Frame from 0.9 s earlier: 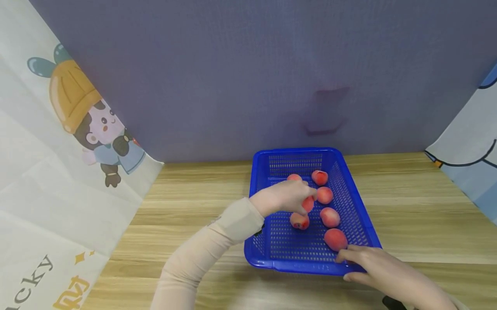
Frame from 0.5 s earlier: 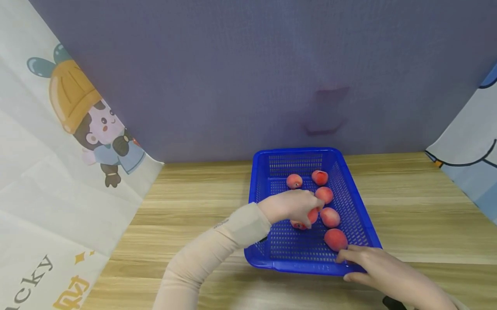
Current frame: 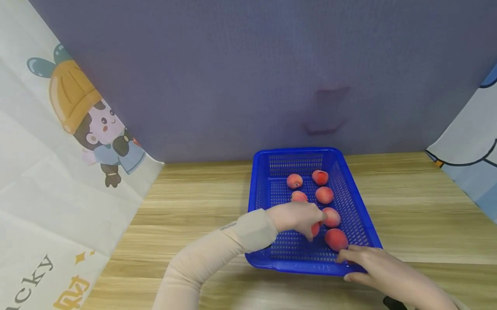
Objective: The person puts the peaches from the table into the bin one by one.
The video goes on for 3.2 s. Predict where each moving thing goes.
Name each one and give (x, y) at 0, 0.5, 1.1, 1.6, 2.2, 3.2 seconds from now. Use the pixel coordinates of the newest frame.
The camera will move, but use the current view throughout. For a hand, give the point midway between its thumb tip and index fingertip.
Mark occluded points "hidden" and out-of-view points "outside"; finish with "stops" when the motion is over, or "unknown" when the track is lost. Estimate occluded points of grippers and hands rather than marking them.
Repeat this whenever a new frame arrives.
pink-red peach: (311, 227) (310, 236) (308, 241) (304, 243) (304, 244) (300, 246)
left hand: (319, 236) (316, 243) (314, 252) stops

